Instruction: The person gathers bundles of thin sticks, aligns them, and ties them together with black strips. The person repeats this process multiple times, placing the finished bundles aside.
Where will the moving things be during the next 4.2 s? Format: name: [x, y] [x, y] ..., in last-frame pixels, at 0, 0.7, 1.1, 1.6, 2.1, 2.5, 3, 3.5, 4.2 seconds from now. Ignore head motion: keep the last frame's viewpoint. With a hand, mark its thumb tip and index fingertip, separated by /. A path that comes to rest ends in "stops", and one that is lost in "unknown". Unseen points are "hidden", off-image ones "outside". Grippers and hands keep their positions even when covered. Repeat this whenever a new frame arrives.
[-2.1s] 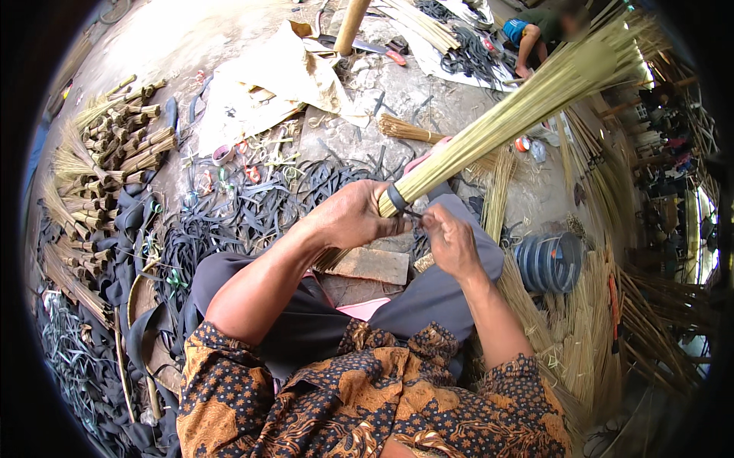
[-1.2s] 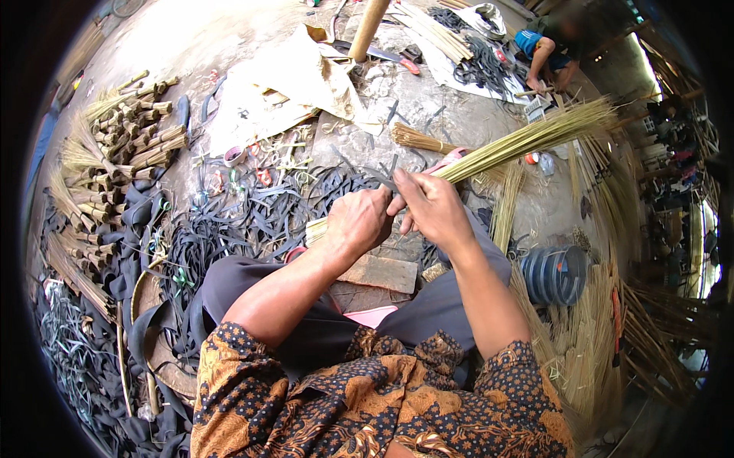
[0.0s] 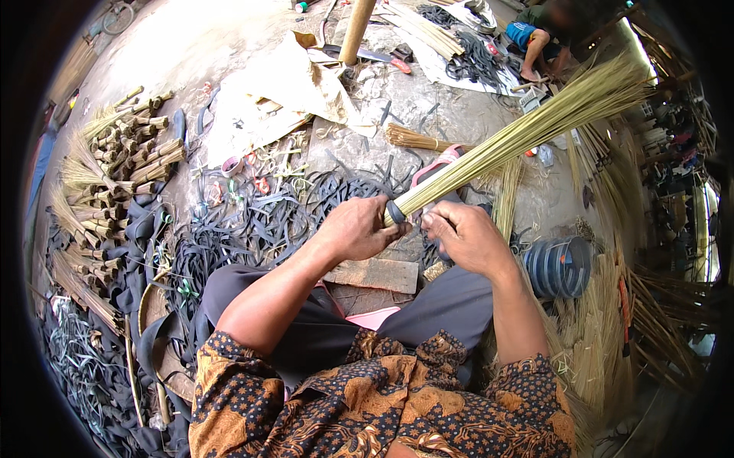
greenish bundle of thin sticks: [482, 157] [438, 174] [457, 154] [516, 206] [491, 183] [473, 165] [470, 135] [450, 118] [391, 71]
black rubber strip: [396, 213] [392, 208] [406, 215] [417, 244] [410, 211] [394, 208] [405, 192] [398, 183] [408, 207]
left hand: [410, 232]/[390, 221] [386, 215]/[373, 207] [398, 208]/[374, 209] [435, 251]/[425, 266] [409, 230]/[398, 208] [401, 222]/[378, 205] [409, 197]/[408, 198] [403, 187]/[401, 188] [433, 141]/[419, 145]
right hand: [431, 212]/[423, 208] [404, 212]/[400, 226] [439, 249]/[441, 267] [438, 229]/[433, 223] [422, 210]/[426, 198] [412, 217]/[416, 217] [418, 209]/[426, 203] [412, 196]/[424, 189] [377, 245]/[389, 240]

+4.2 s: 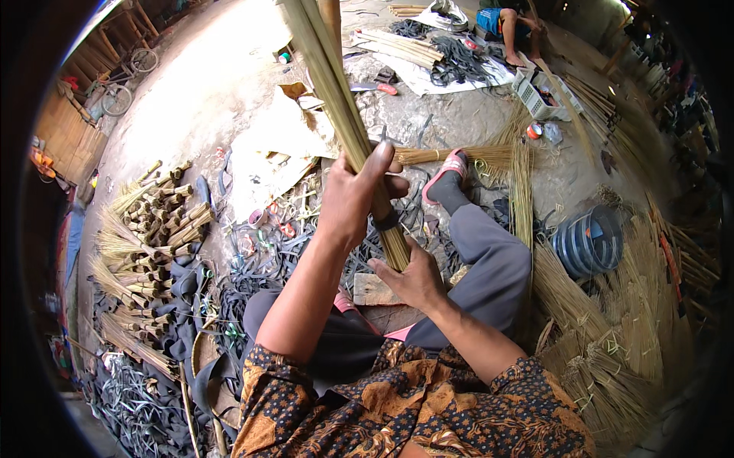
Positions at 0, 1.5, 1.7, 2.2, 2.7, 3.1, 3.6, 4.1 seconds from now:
greenish bundle of thin sticks: [342, 109] [207, 174] [79, 217] hidden hidden hidden hidden hidden
black rubber strip: [385, 221] hidden [103, 221] hidden hidden hidden hidden hidden
brown bundle of thin sticks: hidden hidden hidden hidden [575, 447] [561, 449] [565, 451] [555, 445]
left hand: [388, 158]/[385, 163] [296, 221]/[288, 215] [99, 239]/[104, 252] [231, 185]/[238, 185] [341, 168]/[337, 170] [332, 175]/[327, 180] [329, 173]/[326, 177] [323, 175]/[319, 178]
right hand: [378, 261]/[390, 255] [461, 263]/[459, 259] [461, 261]/[459, 258] [521, 263]/[519, 255] [580, 445]/[571, 450] [538, 431]/[532, 448] [552, 438]/[544, 447] [555, 435]/[536, 447]

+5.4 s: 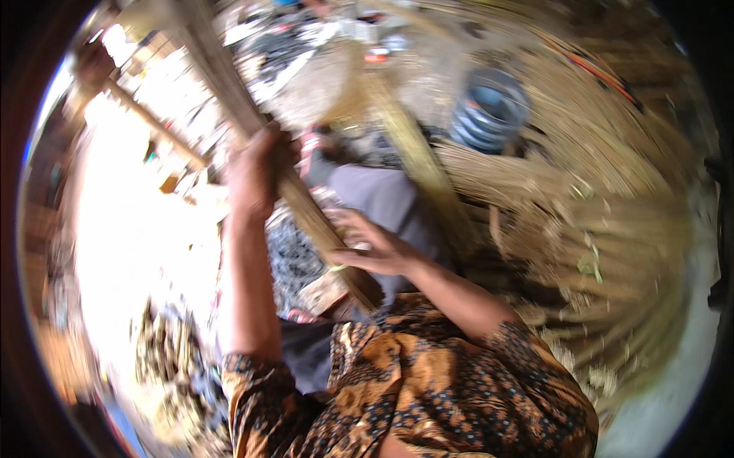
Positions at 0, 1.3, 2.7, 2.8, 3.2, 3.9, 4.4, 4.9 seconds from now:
brown bundle of thin sticks: [255, 132] [422, 75] [273, 219] [266, 211] [286, 226] [298, 236] [296, 238] [287, 238]
left hand: [271, 127]/[279, 128] [277, 232]/[267, 215] [324, 263]/[327, 273] [323, 259]/[326, 269] [331, 250]/[334, 254] [324, 263]/[329, 262] [322, 268]/[328, 268] [320, 267]/[327, 269]
right hand: [329, 265]/[325, 218] [415, 59]/[408, 60] [220, 284]/[215, 249] [236, 253]/[236, 230] [317, 245]/[328, 251] [318, 255]/[322, 256] [318, 260]/[322, 262] [319, 253]/[322, 257]

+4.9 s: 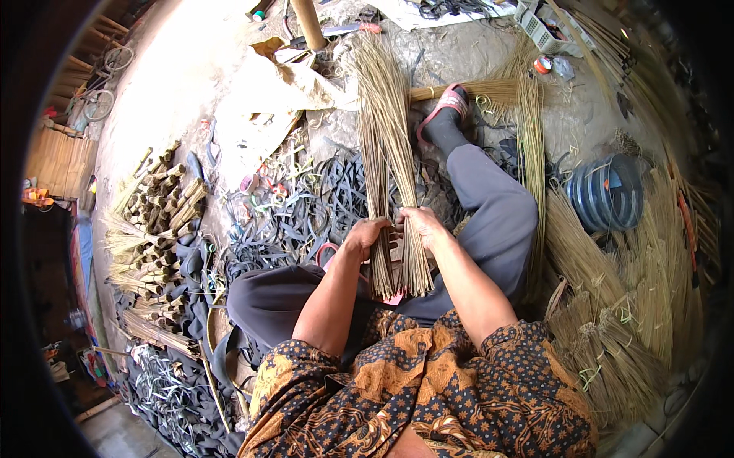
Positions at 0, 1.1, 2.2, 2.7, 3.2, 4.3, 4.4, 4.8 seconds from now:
brown bundle of thin sticks: [375, 172] [389, 111] [428, 123] [443, 115] [451, 124] [501, 108] [506, 110] [516, 124]
loose bunch of brown sticks: [403, 172] [547, 163] [543, 174] stops
left hand: [390, 221]/[393, 226] [407, 193]/[398, 199] [436, 213]/[434, 192] [443, 212]/[443, 196] [446, 218]/[446, 199] [468, 241]/[460, 237] [464, 234]/[458, 230] [452, 209]/[454, 196]
right hand: [398, 208]/[397, 213] [540, 204]/[560, 197] [399, 197]/[394, 189] [410, 191]/[406, 183] [419, 198]/[413, 190] [456, 153]/[453, 159] [454, 150]/[455, 161] [482, 126]/[479, 136]

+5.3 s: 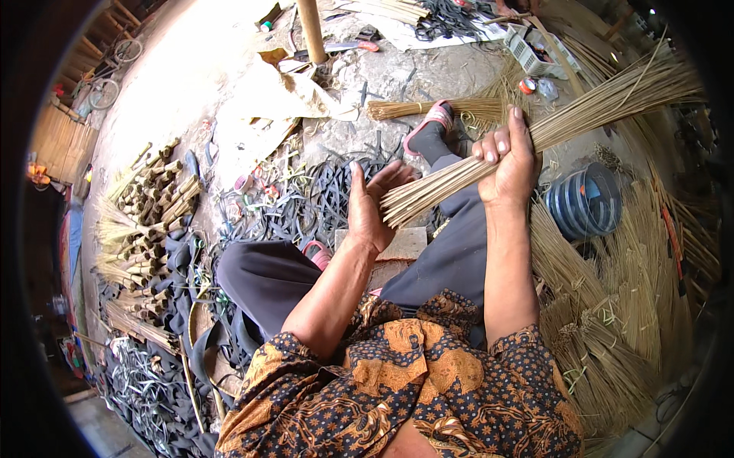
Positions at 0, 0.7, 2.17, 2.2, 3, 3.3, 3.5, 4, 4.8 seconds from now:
brown bundle of thin sticks: [539, 136] [545, 134] [553, 133] [554, 133] [546, 129] [556, 111] [535, 100] [485, 93] [319, 100]
left hand: [352, 164]/[396, 162] [406, 204]/[399, 194] [397, 209]/[390, 199] [394, 210]/[387, 198] [325, 164]/[382, 150] [359, 151]/[372, 145] [421, 205]/[412, 167] [413, 188]/[399, 169] [302, 151]/[289, 150]
right hand: [517, 111]/[506, 118] [520, 109]/[511, 113] [529, 106]/[520, 111] [531, 106]/[522, 111] [518, 107]/[506, 112] [486, 116]/[478, 125] [450, 125]/[448, 127] [424, 104]/[409, 106] [383, 207]/[385, 214]

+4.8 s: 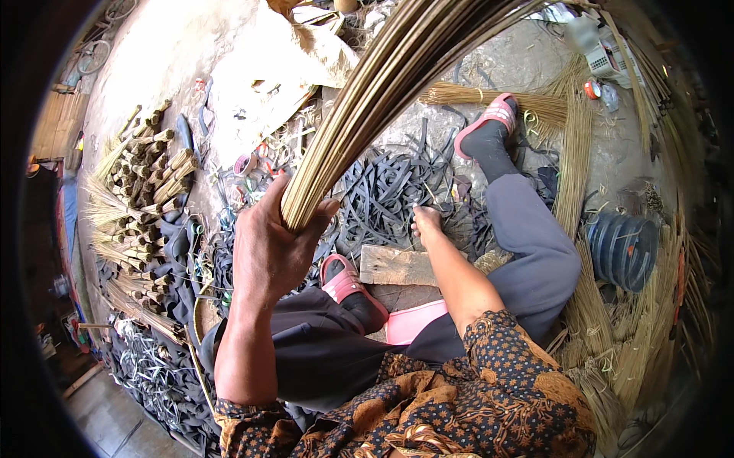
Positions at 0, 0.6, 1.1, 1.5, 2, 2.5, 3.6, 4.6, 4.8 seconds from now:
brown bundle of thin sticks: [361, 109] [432, 122] [491, 149] [469, 155] [551, 291] [521, 167] [533, 202] [491, 169] [492, 161]
black rubber strip: hidden [436, 250] [393, 235] [387, 236] [429, 290] [403, 261] [422, 258] [402, 255] [401, 271]
left hand: [334, 205]/[311, 195] [359, 200]/[333, 194] [381, 221]/[351, 169] [377, 227]/[358, 213] [439, 359]/[421, 341] [417, 258]/[406, 236] [426, 301]/[413, 290] [403, 240]/[388, 223] [414, 244]/[393, 227]
right hand: [413, 204]/[413, 211] [425, 254]/[419, 244] [410, 266]/[390, 273] [405, 277]/[390, 281] [446, 274]/[447, 267] [430, 273]/[438, 252] [463, 290]/[463, 289] [414, 265]/[405, 275] [424, 296]/[418, 305]

